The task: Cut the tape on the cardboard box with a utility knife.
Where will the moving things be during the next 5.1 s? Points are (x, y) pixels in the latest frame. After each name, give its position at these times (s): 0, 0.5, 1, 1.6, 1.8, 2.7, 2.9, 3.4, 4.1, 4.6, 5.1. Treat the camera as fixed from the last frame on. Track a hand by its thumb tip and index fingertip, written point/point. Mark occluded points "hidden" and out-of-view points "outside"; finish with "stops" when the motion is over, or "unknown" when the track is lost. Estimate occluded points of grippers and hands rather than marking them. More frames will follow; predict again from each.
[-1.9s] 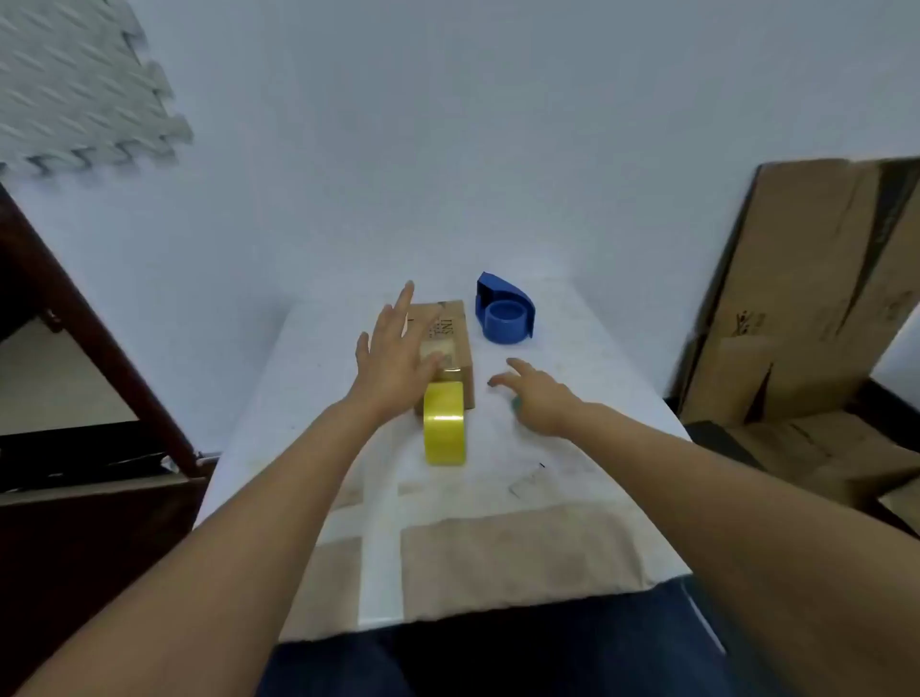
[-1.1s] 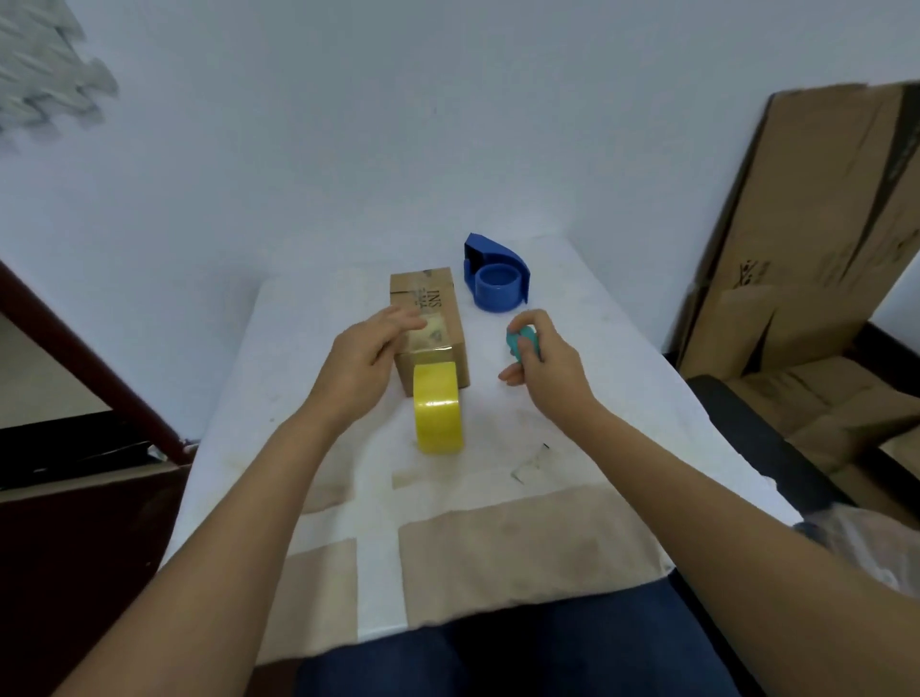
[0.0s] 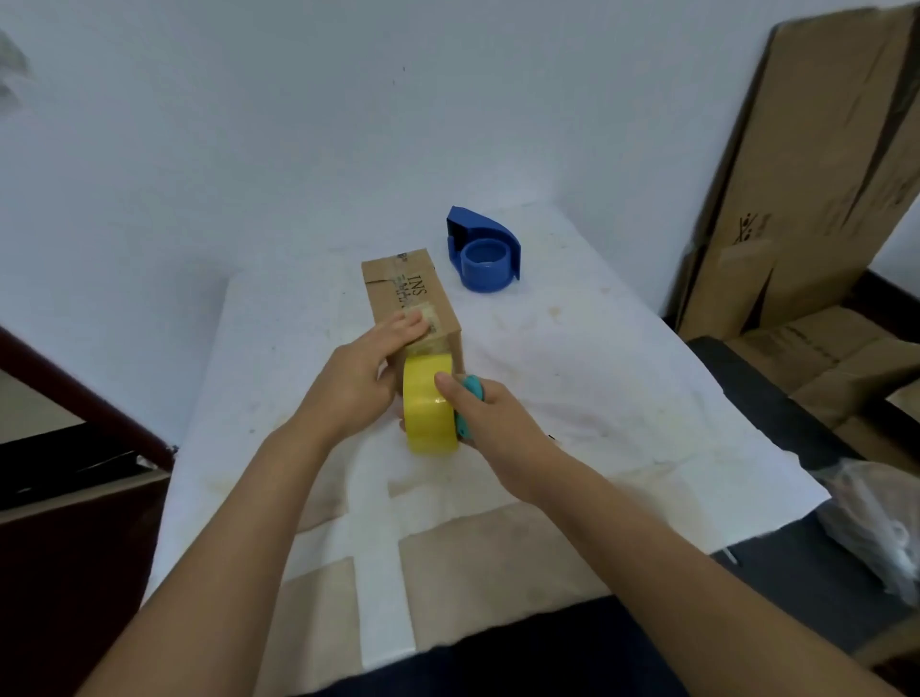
yellow tape roll: (430, 404) (442, 423) (440, 424) (436, 423) (438, 413) (445, 409) (445, 409) (445, 409) (443, 403) (439, 415) (433, 434)
small teal utility knife: (470, 400) (484, 401) (482, 401) (479, 401) (481, 387) (501, 360) (504, 333) (474, 291) (437, 281) (430, 296) (431, 295)
left hand: (395, 368)/(424, 321) (380, 365)/(426, 318) (436, 323)/(423, 332) (442, 341)/(420, 333) (441, 346)/(420, 332) (441, 346)/(423, 332) (445, 345)/(425, 329) (428, 352)/(426, 326) (446, 355)/(463, 381) (441, 362)/(456, 394) (441, 375)/(449, 403)
right hand: (424, 364)/(424, 399) (447, 385)/(437, 409) (440, 378)/(438, 396) (441, 374)/(436, 396) (445, 360)/(442, 397) (504, 360)/(496, 342) (504, 330)/(502, 319) (482, 303)/(461, 312) (428, 344)/(422, 303) (419, 350)/(411, 308) (420, 348)/(414, 307)

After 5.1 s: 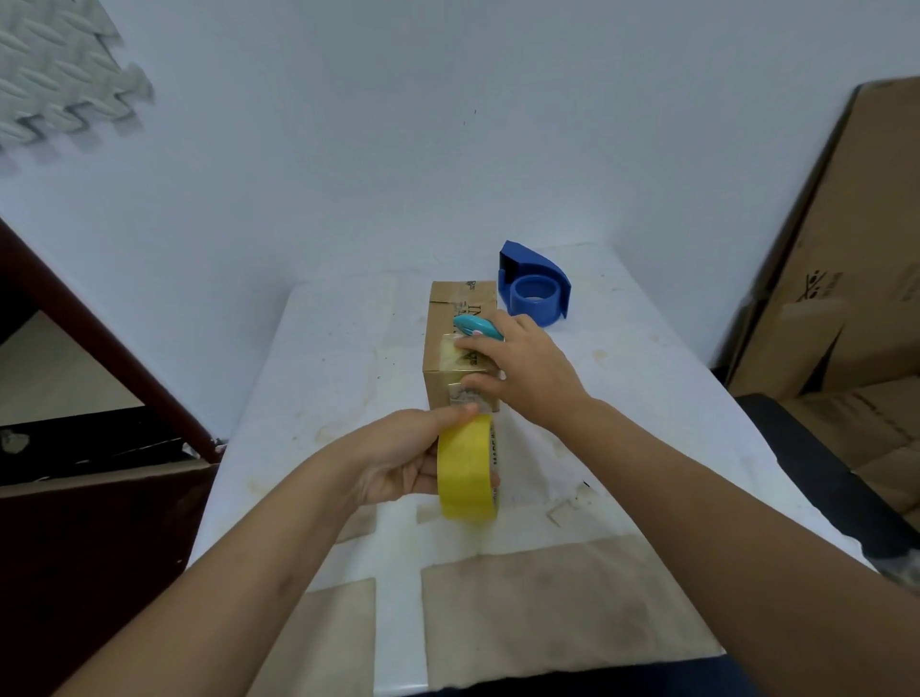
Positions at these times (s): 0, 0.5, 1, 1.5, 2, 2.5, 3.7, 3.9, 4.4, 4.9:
yellow tape roll: (467, 466) (469, 466) (469, 469) (469, 471) (470, 471) (469, 470) (466, 477) (460, 489) (481, 459) (575, 422)
small teal utility knife: (479, 328) (486, 316) (524, 348) (512, 364) (484, 384) (471, 391) (489, 394) (489, 381) (546, 373) (599, 394)
left hand: (482, 408)/(486, 436) (480, 409)/(488, 420) (466, 401)/(482, 412) (470, 408)/(483, 409) (477, 411)/(486, 407) (472, 410)/(485, 411) (481, 419)/(492, 419) (479, 432)/(487, 436) (476, 416)/(489, 413) (554, 380)/(564, 373)
right hand: (462, 378)/(461, 337) (464, 361)/(466, 328) (522, 347)/(510, 340) (498, 359)/(504, 369) (476, 391)/(483, 387) (463, 388)/(465, 381) (491, 399)/(484, 389) (476, 384)/(485, 380) (547, 372)/(534, 359) (554, 389)/(563, 366)

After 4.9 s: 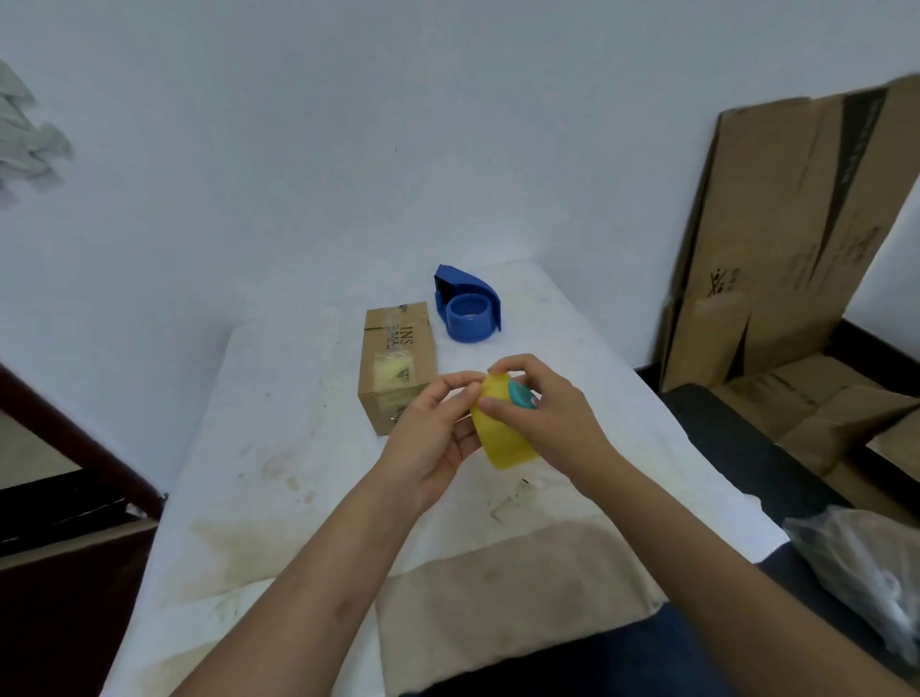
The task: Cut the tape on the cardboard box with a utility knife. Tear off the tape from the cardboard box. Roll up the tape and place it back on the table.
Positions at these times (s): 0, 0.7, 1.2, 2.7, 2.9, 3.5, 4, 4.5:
yellow tape roll: (503, 423) (569, 384) (568, 389) stops
small teal utility knife: (520, 394) (533, 388) (430, 378) (446, 384) (446, 382) (480, 370) (578, 404) (582, 399)
left hand: (480, 387)/(489, 379) (396, 368)/(418, 361) (368, 395)/(395, 370) (420, 414)/(400, 375) (414, 409)/(403, 369) (413, 397)/(391, 338) (496, 404)/(512, 361) (523, 395)/(524, 380)
right hand: (480, 394)/(488, 373) (548, 391)/(531, 382) (420, 382)/(390, 365) (429, 379)/(410, 366) (430, 379)/(410, 366) (454, 364)/(447, 342) (561, 418)/(555, 391) (565, 404)/(559, 390)

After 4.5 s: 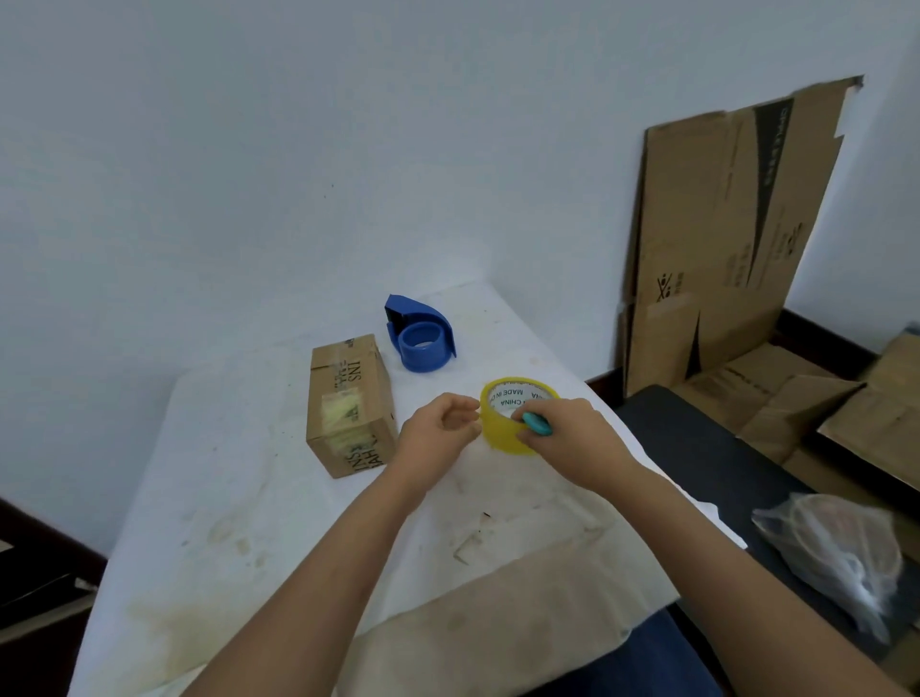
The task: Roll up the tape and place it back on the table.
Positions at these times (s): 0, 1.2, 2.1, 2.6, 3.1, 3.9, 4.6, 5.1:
yellow tape roll: (517, 414) (462, 491) (463, 481) (473, 478) (478, 475) stops
small teal utility knife: (536, 423) (495, 445) (498, 426) (506, 405) (505, 397) (503, 405) (504, 405) (515, 409)
left hand: (478, 425)/(478, 408) (463, 433)/(464, 438) (448, 434)/(464, 420) (446, 428)/(427, 372) (449, 429)/(439, 417) (448, 430)/(451, 410) (456, 425)/(460, 421) (447, 426)/(452, 427)
right hand: (520, 430)/(514, 415) (451, 450)/(453, 428) (457, 425)/(453, 403) (467, 404)/(468, 409) (468, 402)/(469, 386) (473, 415)/(463, 406) (475, 415)/(470, 414) (474, 406)/(488, 406)

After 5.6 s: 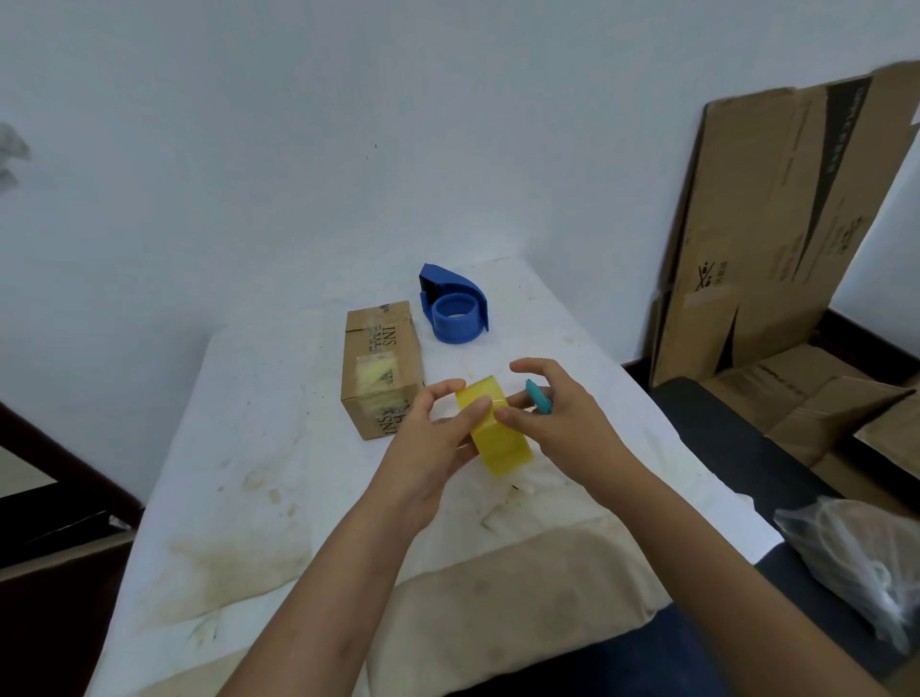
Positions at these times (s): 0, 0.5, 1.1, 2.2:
yellow tape roll: (494, 425) (486, 424) (512, 435) (545, 389)
small teal utility knife: (538, 397) (535, 405) (554, 405) (534, 379)
left hand: (485, 396)/(471, 382) (473, 390)/(477, 369) (499, 400)/(511, 384) (438, 398)/(452, 384)
right hand: (494, 401)/(505, 362) (491, 399)/(498, 418) (524, 391)/(533, 424) (542, 381)/(539, 364)

